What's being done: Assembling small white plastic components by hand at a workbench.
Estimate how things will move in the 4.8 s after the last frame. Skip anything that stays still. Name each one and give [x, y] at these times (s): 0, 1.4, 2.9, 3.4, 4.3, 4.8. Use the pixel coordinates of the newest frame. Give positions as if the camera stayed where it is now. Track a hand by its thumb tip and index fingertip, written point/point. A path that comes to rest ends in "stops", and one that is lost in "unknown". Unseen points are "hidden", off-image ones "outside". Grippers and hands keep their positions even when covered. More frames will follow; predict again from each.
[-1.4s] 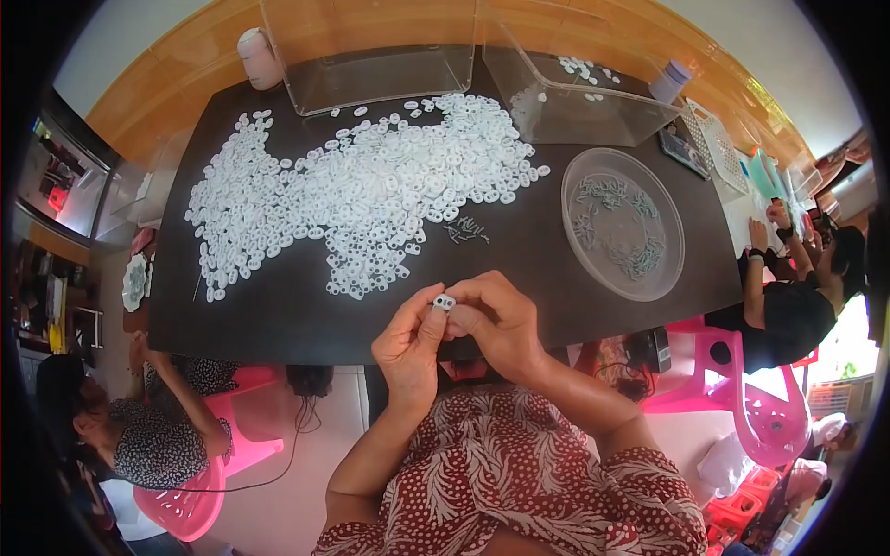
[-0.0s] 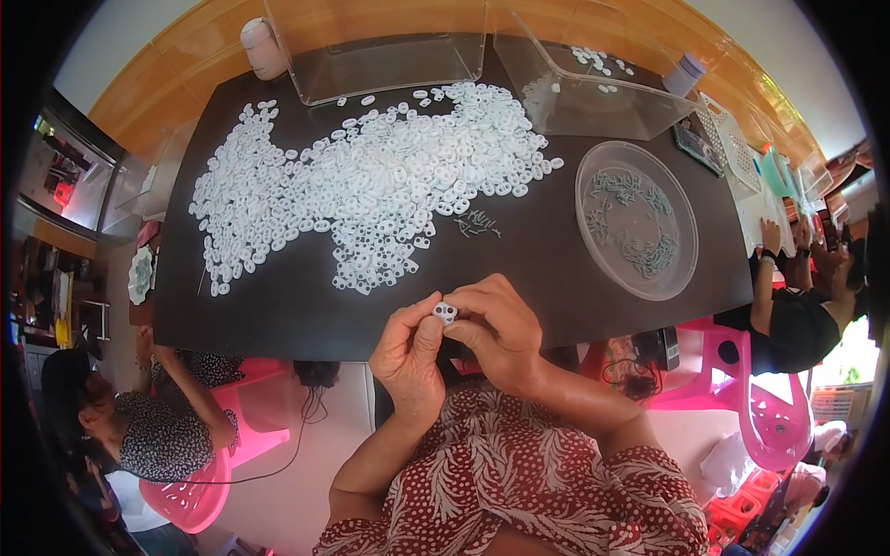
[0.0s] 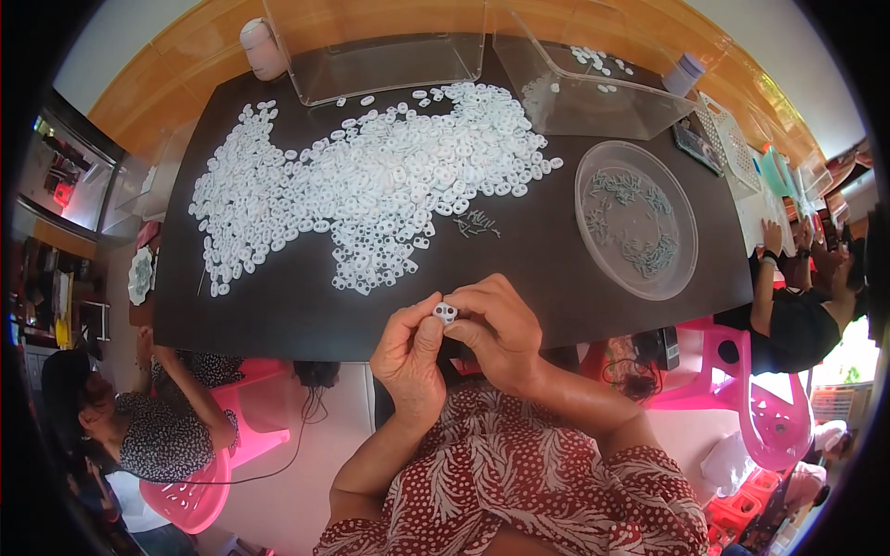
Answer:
left hand: [433, 317]/[434, 297] [443, 311]/[440, 286] [436, 290]/[437, 282] [444, 301]/[450, 291] [463, 248]/[462, 255] [455, 243]/[457, 259]
right hand: [451, 325]/[452, 302] [638, 178]/[640, 164] [490, 238]/[487, 233] [505, 241]/[508, 235] [479, 251]/[480, 251] [473, 253]/[475, 250]

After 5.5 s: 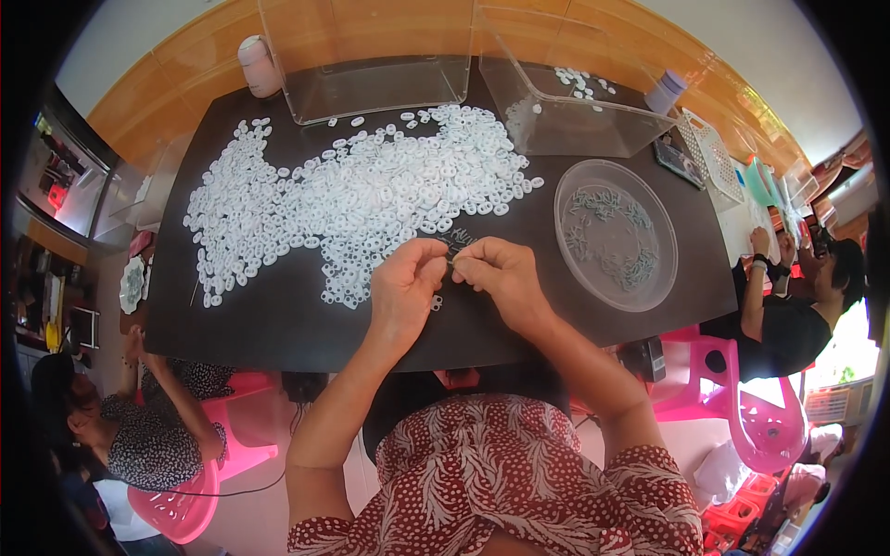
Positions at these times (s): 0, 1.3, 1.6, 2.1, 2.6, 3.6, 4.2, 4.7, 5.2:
white plastic cord lock insert: [437, 302] [437, 302] [437, 302] [437, 302] [437, 302] [443, 319] [438, 326] stops
small metal spring: [451, 263] hidden hidden [460, 260] [470, 277] [458, 316] [446, 324] [442, 325] hidden
left hand: [443, 254]/[445, 259] [443, 259]/[440, 259] [439, 257]/[441, 277] [441, 248]/[438, 267] [432, 279]/[435, 264] [443, 317]/[445, 315] [436, 324]/[439, 320] [433, 324]/[436, 322] [433, 327]/[435, 328]
right hand: [462, 263]/[459, 265] [458, 272]/[459, 272] [460, 275]/[463, 275] [468, 268]/[472, 263] [482, 278]/[485, 277] [471, 319]/[471, 316] [456, 327]/[454, 325] [454, 328]/[453, 327] [448, 332]/[449, 333]

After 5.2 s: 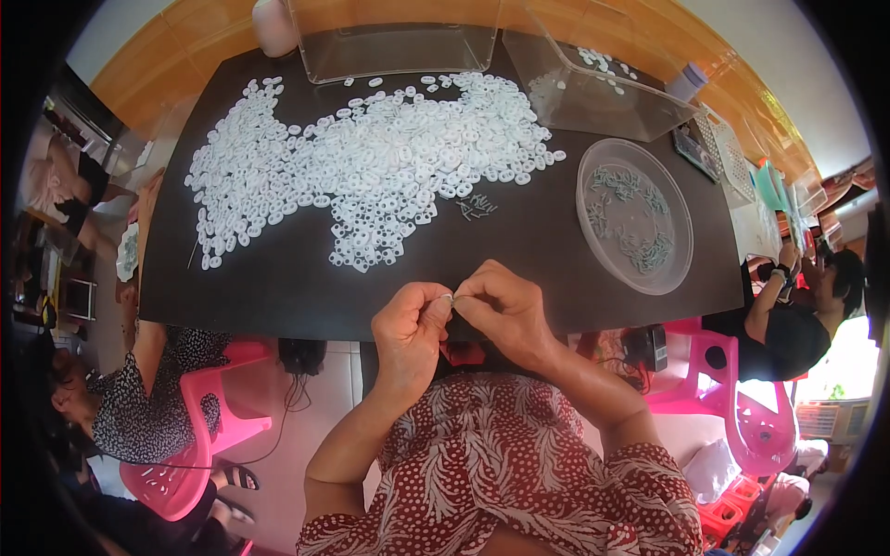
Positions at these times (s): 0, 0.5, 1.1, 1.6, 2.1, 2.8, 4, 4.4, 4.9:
white plastic cord lock insert: [449, 297] [445, 289] [437, 281] [435, 281] [432, 278] [442, 287] stops
white oval plastic shell: hidden hidden hidden [454, 235] [449, 278] [462, 272] [448, 277] stops
left hand: [448, 296]/[450, 297] [444, 289]/[445, 288] [432, 280]/[437, 276] [429, 279]/[435, 278] [426, 276]/[433, 272] [440, 289]/[440, 275] [440, 293]/[438, 281] [440, 291]/[438, 265] [445, 295]/[444, 267]
right hand: [463, 302]/[465, 304] [460, 289]/[458, 290] [441, 204]/[426, 197] [457, 247]/[449, 234] [457, 283]/[451, 267] [471, 270]/[461, 264] [458, 278]/[453, 270] [458, 285]/[452, 272] [461, 286]/[456, 275]

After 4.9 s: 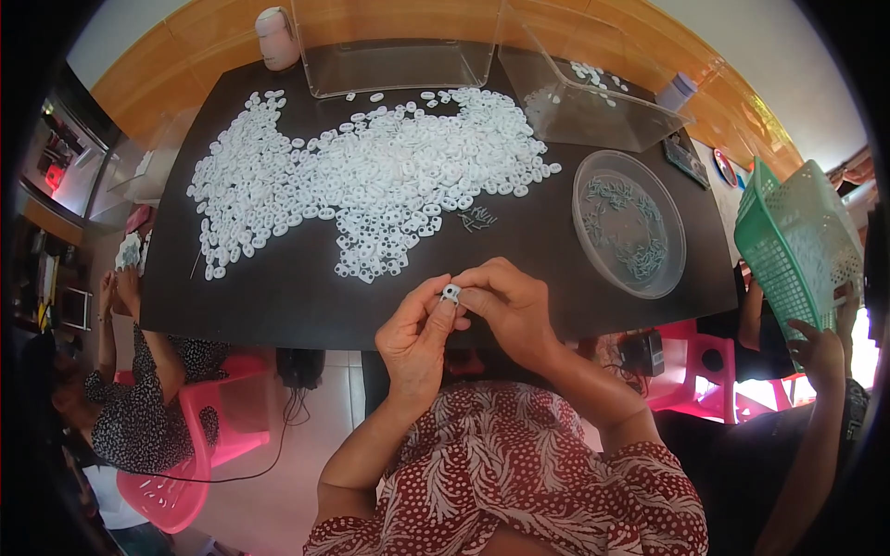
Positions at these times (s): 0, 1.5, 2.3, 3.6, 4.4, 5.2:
white oval plastic shell: [452, 292] [452, 303] [447, 305] [612, 56] hidden hidden
left hand: [449, 303]/[447, 276] [444, 309]/[444, 285] [427, 311]/[434, 294] [462, 244]/[471, 231] [411, 255]/[417, 242] [427, 248]/[428, 244]
right hand: [465, 294]/[459, 284] [453, 318]/[459, 289] [442, 312]/[451, 292] [612, 57]/[611, 47] [477, 235]/[481, 236] [487, 259]/[492, 260]

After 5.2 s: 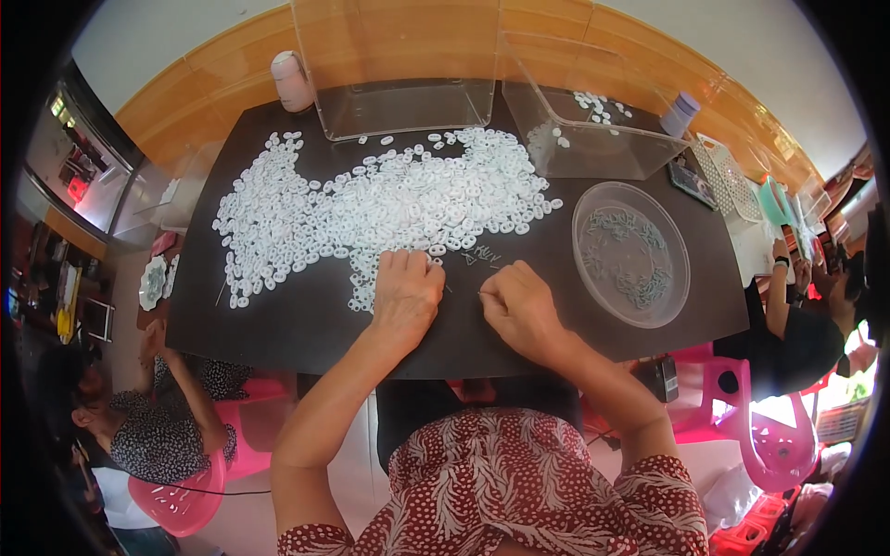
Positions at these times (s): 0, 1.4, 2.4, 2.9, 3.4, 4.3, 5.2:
white plastic cord lock insert: hidden hidden [432, 296] [445, 319] [438, 322] [432, 330] [430, 325]
small metal spring: hidden hidden [474, 305] [451, 316] [447, 323] [440, 329] [440, 325]
left hand: [433, 283]/[433, 280] [438, 276]/[442, 272] [435, 300]/[433, 292] [438, 316]/[439, 307] [437, 327]/[436, 311] [428, 333]/[429, 321] [436, 331]/[433, 323]
right hand: [489, 294]/[492, 295] [490, 310]/[496, 310] [480, 308]/[485, 303] [457, 317]/[457, 311] [454, 324]/[455, 315] [446, 330]/[447, 323] [448, 329]/[449, 327]

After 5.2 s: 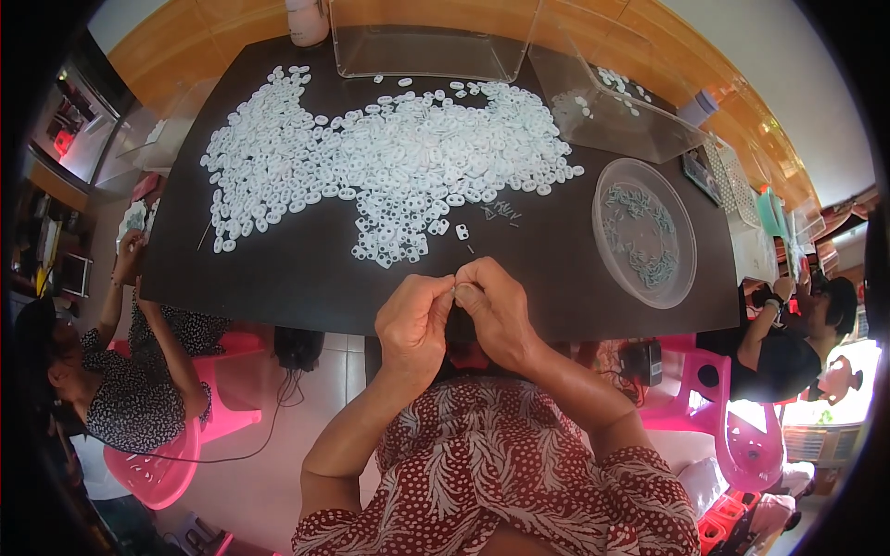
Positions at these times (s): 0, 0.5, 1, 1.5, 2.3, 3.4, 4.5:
white oval plastic shell: hidden hidden hidden [482, 217] hidden [463, 283] [455, 291]
left hand: [451, 290]/[449, 281] [445, 285]/[443, 263] [446, 287]/[449, 269] [444, 287]/[443, 264] [445, 282]/[447, 264] [453, 300]/[450, 284] [444, 293]/[441, 270]
right hand: [462, 288]/[463, 287] [486, 250]/[489, 246] [497, 194]/[497, 192] [491, 221]/[487, 206] [469, 278]/[462, 277] [473, 284]/[468, 273] [460, 311]/[456, 278]

